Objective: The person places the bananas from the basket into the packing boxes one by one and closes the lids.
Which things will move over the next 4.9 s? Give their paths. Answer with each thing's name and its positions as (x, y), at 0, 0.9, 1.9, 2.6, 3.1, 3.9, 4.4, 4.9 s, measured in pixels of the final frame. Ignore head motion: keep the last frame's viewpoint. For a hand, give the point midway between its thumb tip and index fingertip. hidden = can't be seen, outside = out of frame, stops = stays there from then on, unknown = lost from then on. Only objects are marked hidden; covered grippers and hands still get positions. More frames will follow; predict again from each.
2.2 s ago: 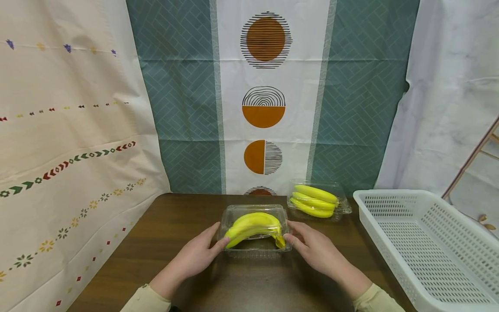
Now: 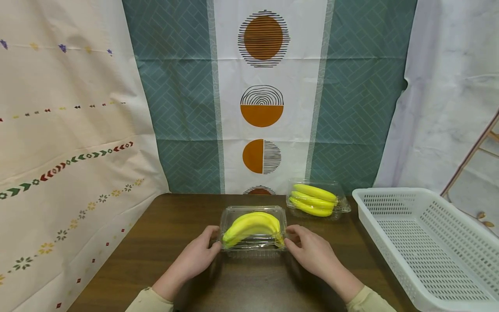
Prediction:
left hand: (218, 236) (216, 236) (215, 248) (215, 249) (214, 249) (214, 249) (214, 247) (216, 235)
right hand: (283, 237) (286, 239) (291, 248) (292, 249) (292, 250) (292, 250) (291, 249) (288, 244)

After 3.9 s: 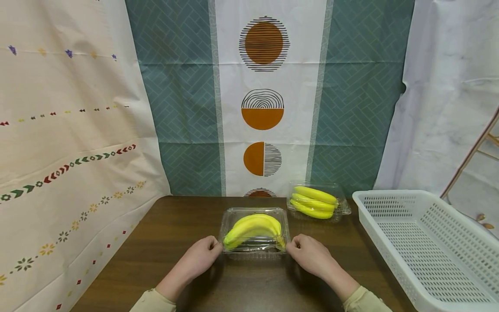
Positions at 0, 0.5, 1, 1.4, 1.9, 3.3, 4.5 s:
left hand: (216, 251) (216, 248) (218, 237) (219, 233) (226, 237) (233, 253) (233, 242)
right hand: (293, 252) (292, 251) (289, 246) (290, 240) (288, 239) (273, 255) (271, 244)

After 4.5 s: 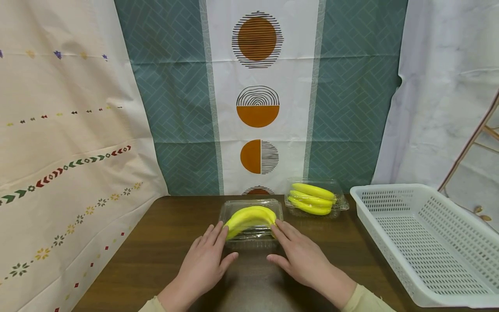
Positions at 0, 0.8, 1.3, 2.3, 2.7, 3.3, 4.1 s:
clear plastic box with bananas: (251, 222) (250, 215) (253, 209) (254, 203) (254, 200) stops
left hand: (231, 242) (230, 231) (232, 224) (234, 215) (235, 212) unknown
right hand: (268, 242) (265, 232) (266, 225) unknown

